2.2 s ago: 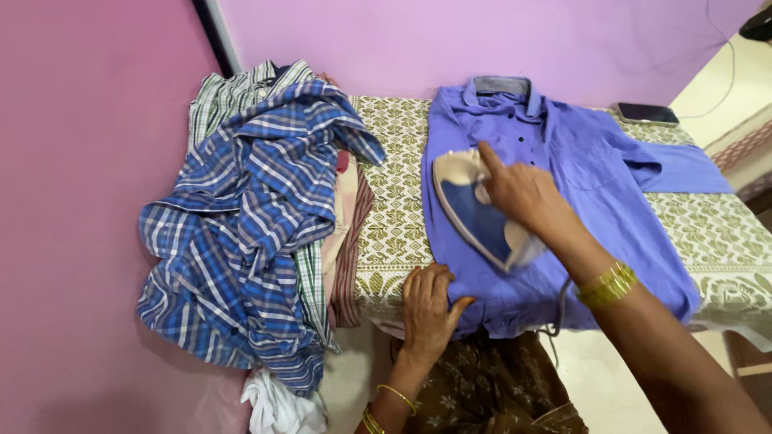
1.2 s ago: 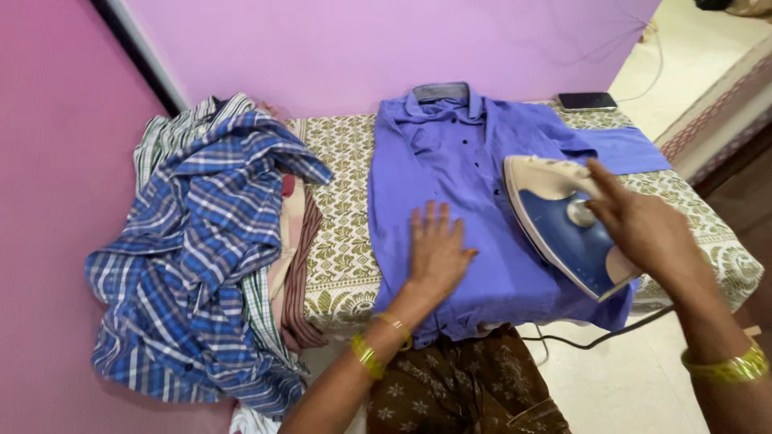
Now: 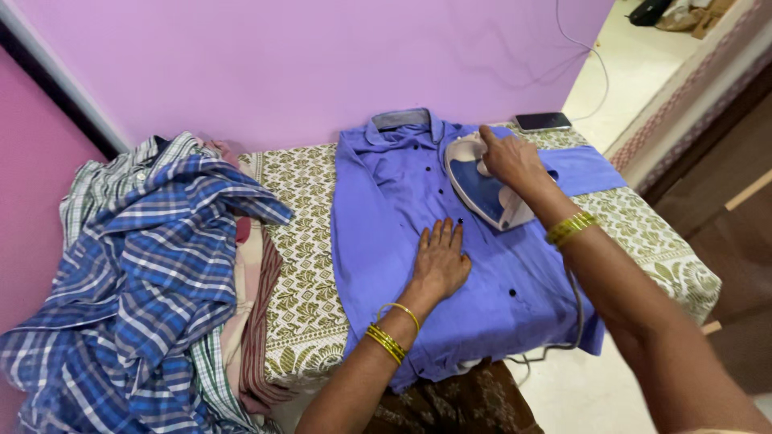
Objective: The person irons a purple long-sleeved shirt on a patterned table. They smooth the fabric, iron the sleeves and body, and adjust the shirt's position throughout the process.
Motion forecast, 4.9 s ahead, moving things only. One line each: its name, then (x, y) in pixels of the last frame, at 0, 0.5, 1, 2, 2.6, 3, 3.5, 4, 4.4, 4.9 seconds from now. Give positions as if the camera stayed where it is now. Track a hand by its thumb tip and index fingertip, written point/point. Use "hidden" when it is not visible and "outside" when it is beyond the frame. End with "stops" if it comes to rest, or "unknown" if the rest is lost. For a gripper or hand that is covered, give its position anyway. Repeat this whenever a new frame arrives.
blue and white steam iron: (487, 181) (557, 263) (578, 251) (580, 250) (578, 244) (573, 245) (580, 250) (581, 246) (577, 245) (572, 243)
left hand: (465, 255)/(456, 224) (465, 249)/(457, 219) (402, 235)/(375, 207) (483, 336)/(493, 302) (402, 253)/(377, 229) (322, 216)/(319, 212) (432, 173)/(433, 172) (448, 157)/(451, 139) (397, 238)/(388, 204) (301, 184)/(316, 170)
right hand: (488, 150)/(484, 124) (565, 239)/(561, 196) (585, 225)/(583, 187) (587, 222)/(583, 184) (587, 216)/(584, 179) (584, 217)/(580, 180) (590, 226)/(588, 186) (590, 220)/(589, 182) (585, 231)/(579, 181) (583, 226)/(578, 178)

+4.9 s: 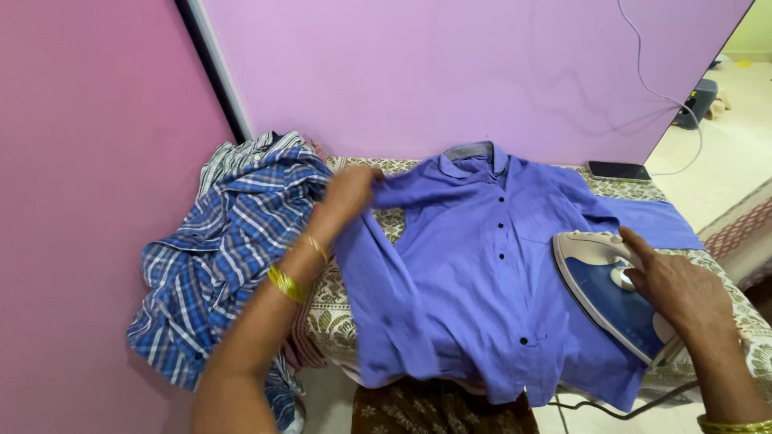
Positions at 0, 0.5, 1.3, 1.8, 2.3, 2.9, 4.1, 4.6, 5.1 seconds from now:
blue and white steam iron: (612, 291) (615, 291) (614, 292) (618, 298) (618, 296) (476, 304) (471, 257) (461, 225) (428, 281)
purple long-sleeved shirt: (498, 263) (498, 262) (489, 284) (496, 278) (501, 283) (500, 271) (476, 261) (484, 262) (492, 262)
left hand: (366, 187)/(380, 178) (407, 293)/(391, 246) (425, 394)/(407, 336) (540, 371)/(553, 364) (401, 356)/(421, 315) (429, 343)/(427, 332) (423, 342)/(417, 339) (425, 342)/(417, 338) (428, 347)/(413, 327)
right hand: (627, 275)/(629, 227) (628, 276)/(631, 228) (626, 275)/(625, 231) (630, 277)/(628, 233) (630, 280)/(627, 233) (479, 284)/(471, 234) (477, 235)/(472, 199) (468, 200)/(460, 170) (430, 263)/(422, 223)

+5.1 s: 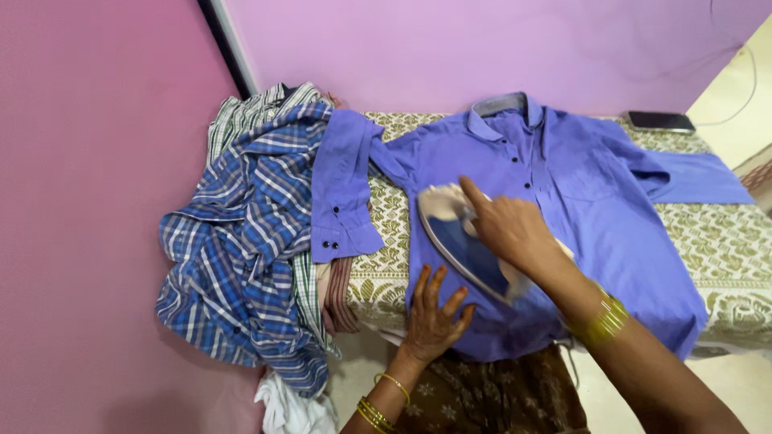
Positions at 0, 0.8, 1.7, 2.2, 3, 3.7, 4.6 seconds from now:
blue and white steam iron: (473, 239) (518, 225) (525, 269) (484, 326) (638, 405) (644, 247) (621, 225)
purple long-sleeved shirt: (545, 219) (545, 219) (545, 219) (545, 219) (544, 222) (539, 222) (531, 234)
left hand: (471, 304)/(463, 286) (469, 240)/(455, 210) (455, 235)/(451, 209) (429, 206)/(429, 192) (560, 302)/(577, 292) (579, 334)/(583, 324) (534, 139)/(530, 142)
right hand: (475, 219)/(467, 176) (533, 200)/(527, 160) (547, 248)/(529, 201) (505, 354)/(487, 337) outside/(701, 386) (657, 236)/(672, 193) (626, 207)/(644, 170)

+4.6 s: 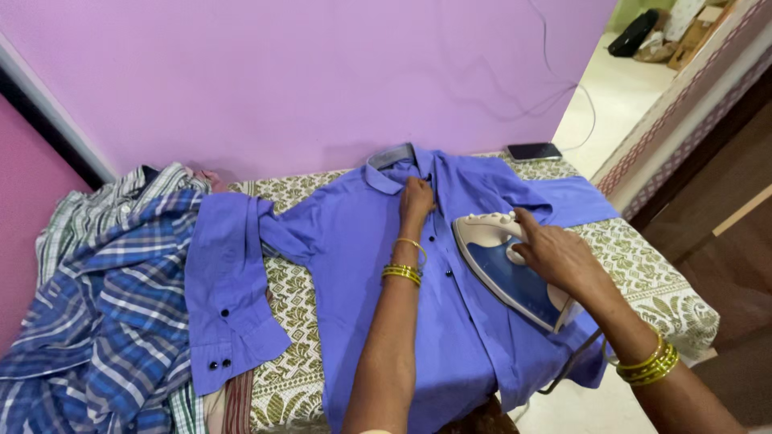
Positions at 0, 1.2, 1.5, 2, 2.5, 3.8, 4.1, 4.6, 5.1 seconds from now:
blue and white steam iron: (514, 265) (506, 260) (504, 251) (463, 212) (546, 312) (589, 319) (673, 323) (699, 312) (694, 311)
purple long-sleeved shirt: (444, 275) (444, 279) (444, 269) (428, 281) (428, 281) (428, 281) (428, 281) (430, 271) (444, 273)
left hand: (425, 185)/(422, 187) (428, 156)/(424, 160) (417, 157)/(408, 143) (452, 240)/(442, 221) (441, 267)/(431, 236) (440, 261)/(433, 230) (455, 259)/(450, 238) (603, 335)/(608, 331) (580, 384)/(594, 343)
right hand: (514, 248)/(519, 210) (510, 242)/(516, 206) (509, 233)/(514, 199) (466, 187)/(471, 171) (558, 283)/(564, 264) (616, 307)/(608, 271) (704, 312)/(706, 284) (717, 294)/(722, 265) (709, 291)/(724, 260)

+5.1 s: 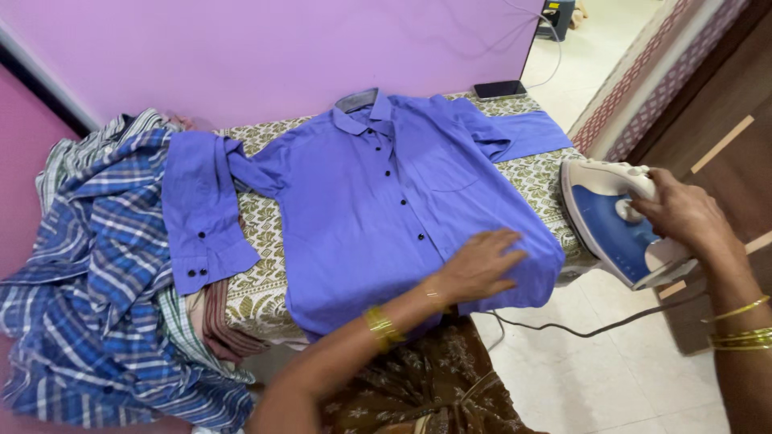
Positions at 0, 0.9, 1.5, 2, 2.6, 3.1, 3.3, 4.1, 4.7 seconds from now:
blue and white steam iron: (622, 221) (461, 185) (456, 195) (457, 195) (441, 171) (412, 143) (427, 165) (440, 164) (448, 200)
purple long-sleeved shirt: (405, 207) (407, 214) (408, 223) (407, 221) (401, 216) stops
left hand: (516, 288)/(527, 252) (380, 132)/(384, 141) (379, 132)/(374, 124) (372, 120)/(364, 104) (394, 160)/(381, 134) (385, 168)/(373, 136) (385, 167)/(377, 144) (388, 168)/(379, 147) (385, 161)/(383, 148)
right hand: (632, 200)/(650, 172) (461, 163)/(465, 142) (456, 175)/(459, 146) (455, 176)/(460, 148) (432, 148)/(444, 131) (408, 116)/(415, 106) (426, 140)/(430, 125) (444, 136)/(446, 120) (446, 178)/(454, 155)

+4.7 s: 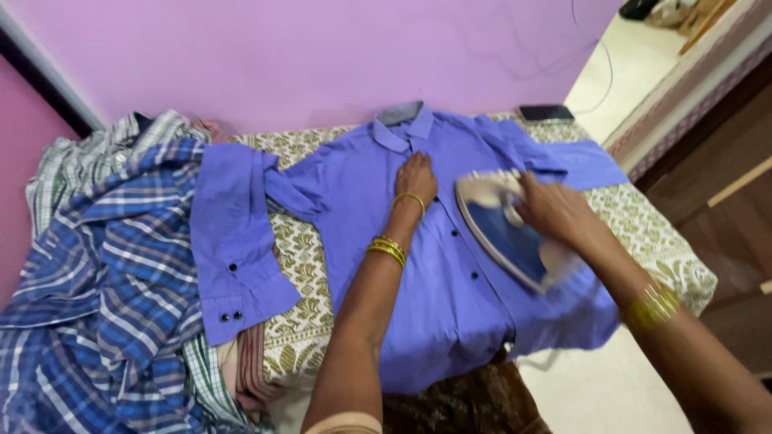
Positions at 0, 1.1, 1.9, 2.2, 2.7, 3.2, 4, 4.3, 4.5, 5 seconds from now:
blue and white steam iron: (510, 227) (536, 243) (536, 243) (536, 243) (536, 243) (538, 226) (484, 140) (507, 159) (514, 145) (545, 215)
purple long-sleeved shirt: (456, 241) (452, 231) (437, 235) (432, 234) (462, 231) stops
left hand: (427, 171)/(425, 157) (474, 174)/(478, 164) (474, 174)/(476, 165) (471, 173)/(474, 166) (473, 169)/(473, 161) (446, 168)/(437, 151) (445, 169)/(435, 150) (448, 167)/(437, 148) (446, 165)/(437, 147) (479, 163)/(491, 151)
right hand: (514, 204)/(524, 179) (595, 150)/(589, 140) (604, 128)/(602, 128) (595, 122)/(594, 120) (575, 97)/(575, 89) (558, 220)/(551, 175) (491, 121)/(485, 90) (525, 145)/(521, 106) (530, 126)/(534, 89) (562, 200)/(556, 157)

